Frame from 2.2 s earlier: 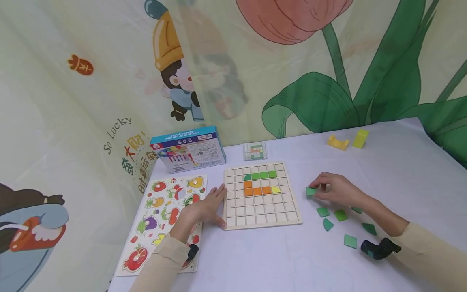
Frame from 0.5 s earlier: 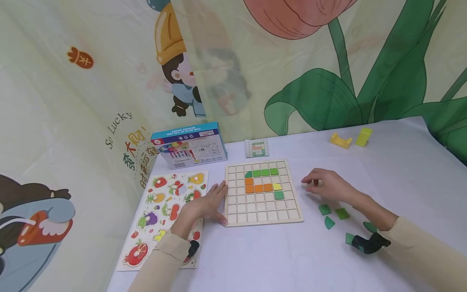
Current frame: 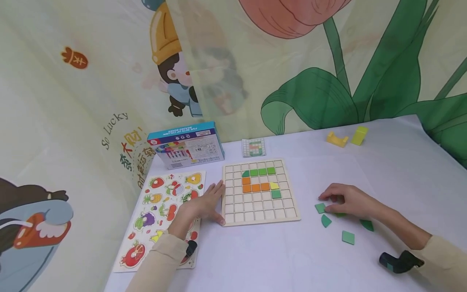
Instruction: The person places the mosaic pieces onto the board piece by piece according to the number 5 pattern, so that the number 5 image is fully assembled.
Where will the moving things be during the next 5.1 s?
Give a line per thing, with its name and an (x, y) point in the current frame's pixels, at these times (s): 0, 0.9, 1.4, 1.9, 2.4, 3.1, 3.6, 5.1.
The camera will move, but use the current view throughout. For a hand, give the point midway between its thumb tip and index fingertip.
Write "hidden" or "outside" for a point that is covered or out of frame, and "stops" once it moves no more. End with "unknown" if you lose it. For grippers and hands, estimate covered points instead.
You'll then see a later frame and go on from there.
green square tile: (320, 208) (310, 198) (278, 200) stops
green quarter-circle tile: (325, 221) (325, 221) (325, 221) (325, 221) (325, 221) (326, 220) (327, 220) (280, 205)
right hand: (322, 206) (311, 200) (280, 202) (279, 205) (288, 200) (322, 222) (325, 224) (277, 209)

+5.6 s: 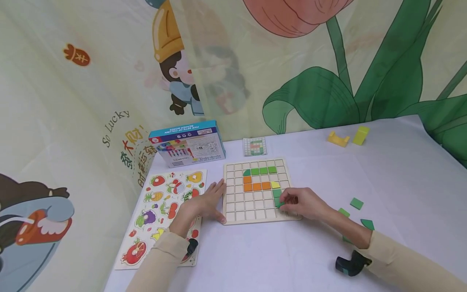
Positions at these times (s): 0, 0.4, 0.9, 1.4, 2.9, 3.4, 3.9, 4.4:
green square tile: (356, 204) (356, 204) (356, 204) (356, 204) (356, 204) (355, 202) (357, 202) (342, 198)
right hand: (280, 208) (281, 212) (283, 212) (281, 214) (296, 192) (352, 201) (359, 206) (343, 201)

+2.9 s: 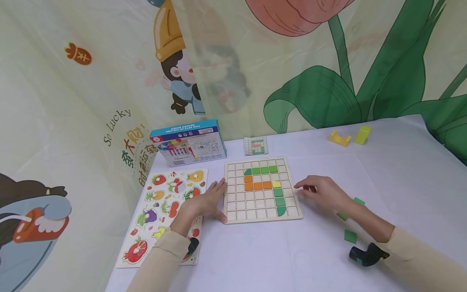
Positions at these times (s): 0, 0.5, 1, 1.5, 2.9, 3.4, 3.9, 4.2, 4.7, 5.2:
green square tile: (359, 201) (357, 202) (359, 202) (343, 197) (272, 211) stops
green square tile: (350, 236) (350, 236) (350, 236) (350, 236) (350, 236) (350, 236) (350, 234) (351, 237) (349, 232) (294, 211)
right hand: (297, 192) (353, 201) (360, 206) (344, 201) (273, 215) (322, 205) (349, 234) (351, 242) (347, 235) (293, 215)

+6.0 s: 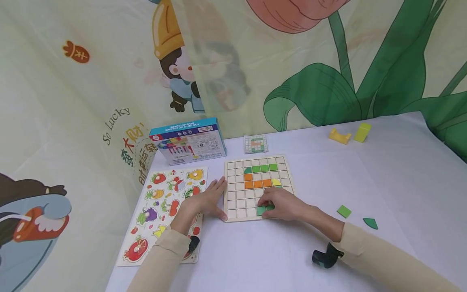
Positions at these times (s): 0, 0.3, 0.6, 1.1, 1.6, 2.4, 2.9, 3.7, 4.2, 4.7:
green quarter-circle tile: (371, 222) (371, 222) (371, 222) (371, 222) (369, 221) (352, 200) (280, 188) (250, 210) stops
right hand: (259, 215) (260, 215) (268, 210) (340, 205) (366, 223) (346, 205) (279, 191) (248, 211) stops

